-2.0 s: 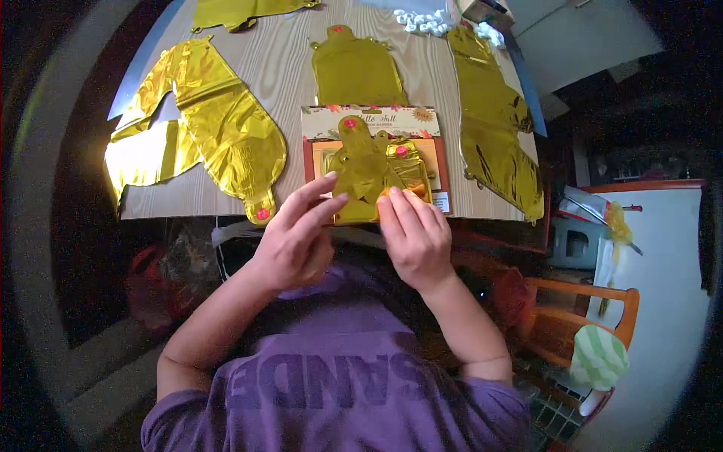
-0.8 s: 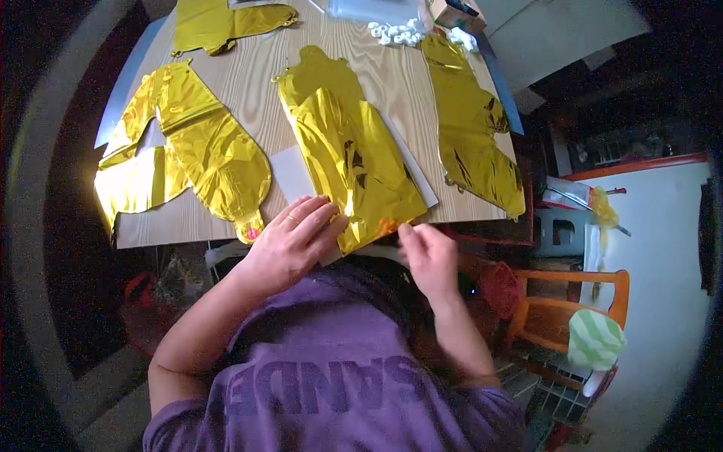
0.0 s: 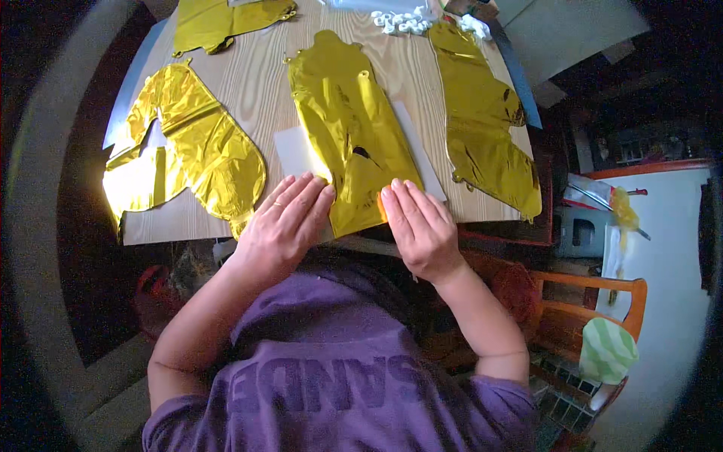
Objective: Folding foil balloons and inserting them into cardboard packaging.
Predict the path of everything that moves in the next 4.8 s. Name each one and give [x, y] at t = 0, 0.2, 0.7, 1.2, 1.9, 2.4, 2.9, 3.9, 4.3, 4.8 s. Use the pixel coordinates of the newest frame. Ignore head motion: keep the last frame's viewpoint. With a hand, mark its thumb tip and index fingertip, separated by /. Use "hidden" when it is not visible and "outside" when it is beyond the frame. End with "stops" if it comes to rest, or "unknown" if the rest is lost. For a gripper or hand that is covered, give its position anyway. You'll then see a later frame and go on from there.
folded gold foil balloon bundle: [350, 138] [352, 134] [355, 126] [358, 125] [356, 123] [352, 121] [351, 115] [347, 124] [352, 128] [360, 133]
printed cardboard card with grey back: [359, 169] [358, 164] [355, 160] [360, 159] [358, 157] [356, 151] [356, 151] [354, 163] [356, 169] [359, 174]
left hand: [314, 225]/[329, 187] [314, 219]/[334, 177] [304, 211]/[330, 180] [336, 238]/[360, 204] [332, 243]/[353, 205] [366, 229]/[389, 173] [386, 186]/[404, 129] [367, 229]/[376, 186] [359, 236]/[377, 194] [355, 241]/[377, 198]
right hand: [392, 213]/[389, 189] [391, 210]/[391, 184] [381, 210]/[390, 181] [357, 239]/[377, 184] [358, 251]/[396, 190] [336, 259]/[348, 204] [342, 261]/[334, 205] [399, 113]/[407, 102] [407, 125]/[413, 110] [413, 132]/[417, 122]

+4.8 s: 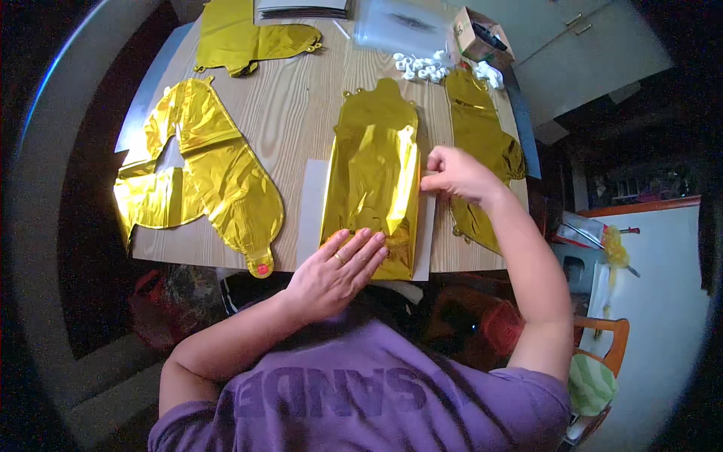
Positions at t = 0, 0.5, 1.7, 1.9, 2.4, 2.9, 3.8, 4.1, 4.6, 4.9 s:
folded gold foil balloon bundle: [373, 183] [365, 179] [376, 179] [377, 180] [384, 182] [392, 208] [372, 207] [381, 195] [366, 186] [367, 186]
printed cardboard card with grey back: [367, 218] [406, 164] [372, 219] [372, 219] [374, 226] [371, 259] [355, 256] [362, 242] [352, 242] [352, 242]
left hand: [359, 282]/[383, 246] [356, 276]/[377, 239] [360, 257]/[360, 202] [351, 254]/[347, 193] [350, 271]/[348, 209] [337, 298]/[337, 241] [320, 250]/[300, 183] [321, 239]/[311, 178] [328, 268]/[341, 237] [322, 261]/[335, 230]
right hand: [421, 184]/[425, 173] [448, 129]/[447, 137] [366, 254]/[391, 207] [361, 253]/[394, 206] [387, 248]/[417, 212] [409, 287]/[402, 277] [419, 283]/[433, 279] [422, 272]/[418, 278] [418, 269]/[410, 279] [408, 260]/[408, 271]

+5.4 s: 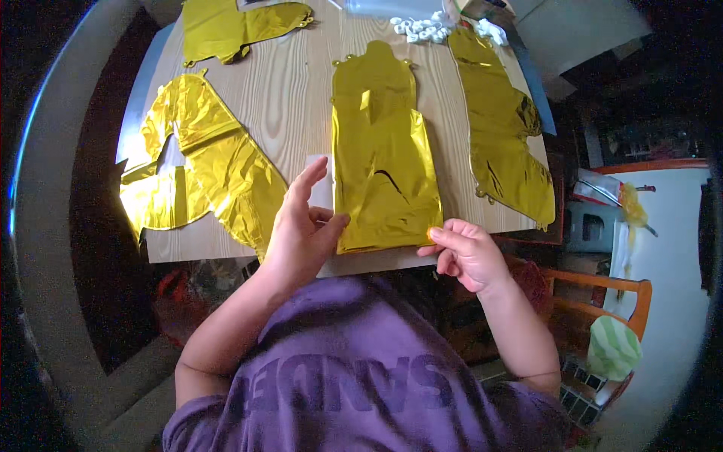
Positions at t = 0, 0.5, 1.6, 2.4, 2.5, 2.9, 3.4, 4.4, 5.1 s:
folded gold foil balloon bundle: [382, 154] [380, 148] [380, 146] [387, 146] [386, 143] [385, 164] [391, 175] [383, 145] [382, 143]
printed cardboard card with grey back: [375, 214] [372, 212] [376, 211] [376, 211] [376, 211] [378, 225] [377, 235] [373, 203] [373, 203]
left hand: [342, 217]/[319, 162] [330, 215]/[342, 163] [392, 233]/[415, 204] [387, 164]/[394, 105] [375, 239]/[384, 175] [367, 278]/[374, 215] [346, 238]/[300, 167] [393, 244]/[381, 183] unknown
right hand: [434, 225]/[435, 236] [430, 230]/[436, 234] [351, 282]/[348, 235] [355, 272]/[346, 228] [372, 270]/[377, 221] [436, 246]/[424, 244] [427, 256]/[416, 243] [410, 139]/[429, 147] [417, 138]/[418, 136]

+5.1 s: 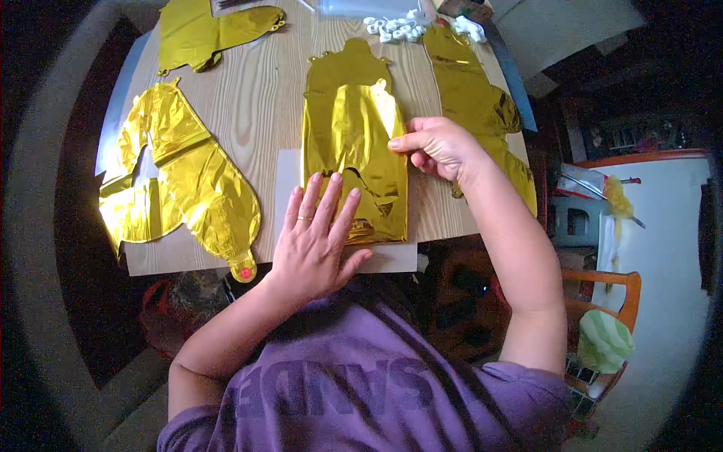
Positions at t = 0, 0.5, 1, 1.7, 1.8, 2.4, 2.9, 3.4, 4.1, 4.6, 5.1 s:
right hand: [390, 141]/[391, 139] [388, 146]/[392, 141] [398, 136]/[398, 138] [395, 133]/[402, 138] [396, 129]/[403, 136] [413, 174]/[416, 155] [407, 181]/[409, 189] [389, 178]/[397, 186] [394, 175]/[403, 180] [394, 171]/[403, 177] [412, 195]/[415, 173]

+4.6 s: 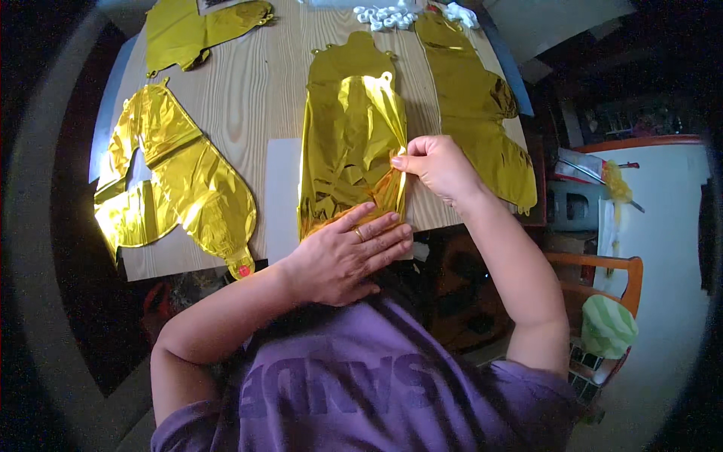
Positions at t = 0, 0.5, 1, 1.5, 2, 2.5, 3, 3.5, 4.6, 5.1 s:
folded gold foil balloon bundle: [354, 140] [353, 142] [351, 141] [353, 146] [346, 146] [354, 168] [348, 197] [352, 208] [355, 265] [356, 211]
printed cardboard card with grey back: [339, 199] [339, 199] [339, 199] [339, 199] [339, 199] [347, 223] [352, 260] [356, 268] [356, 293] [359, 226]
left hand: [378, 289]/[411, 243] [383, 282]/[400, 243] [388, 202]/[416, 166] [341, 96]/[332, 60] [310, 237]/[311, 186] [315, 259]/[306, 204] [307, 237]/[262, 153] [309, 255]/[309, 201] [298, 278]/[287, 256] [292, 199]/[277, 178]
right hand: [389, 159]/[399, 166] [409, 183]/[411, 160] [390, 231]/[398, 205] [388, 234]/[400, 195] [391, 214]/[401, 175] [397, 247]/[391, 238] [419, 271]/[409, 258] [407, 255]/[426, 188] [421, 262]/[421, 257] [402, 174]/[407, 176]

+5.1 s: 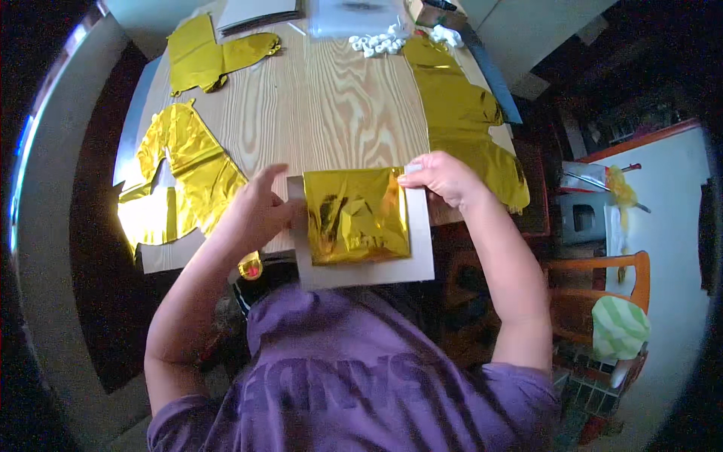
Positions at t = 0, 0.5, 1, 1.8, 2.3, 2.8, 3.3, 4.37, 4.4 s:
folded gold foil balloon bundle: [357, 215] [359, 212] [351, 219] [346, 189] [344, 187] [341, 189] [341, 187] [343, 197] [344, 196]
printed cardboard card with grey back: [360, 228] [358, 223] [352, 230] [347, 204] [346, 202] [346, 202] [343, 203] [444, 65] [427, 63]
left hand: [300, 202]/[288, 186] [359, 220]/[358, 171] [345, 172]/[340, 160] [361, 200]/[352, 149] [353, 207]/[343, 153] [344, 205]/[312, 155] [353, 200]/[327, 152] [355, 205]/[331, 153] [356, 206]/[332, 153]
right hand: [398, 181]/[403, 184] [425, 223]/[448, 226] [403, 241]/[401, 237] [394, 214]/[409, 206] [347, 190]/[359, 143] [345, 197]/[362, 144] [413, 235]/[411, 247] [493, 131]/[492, 129] [472, 120]/[472, 119]

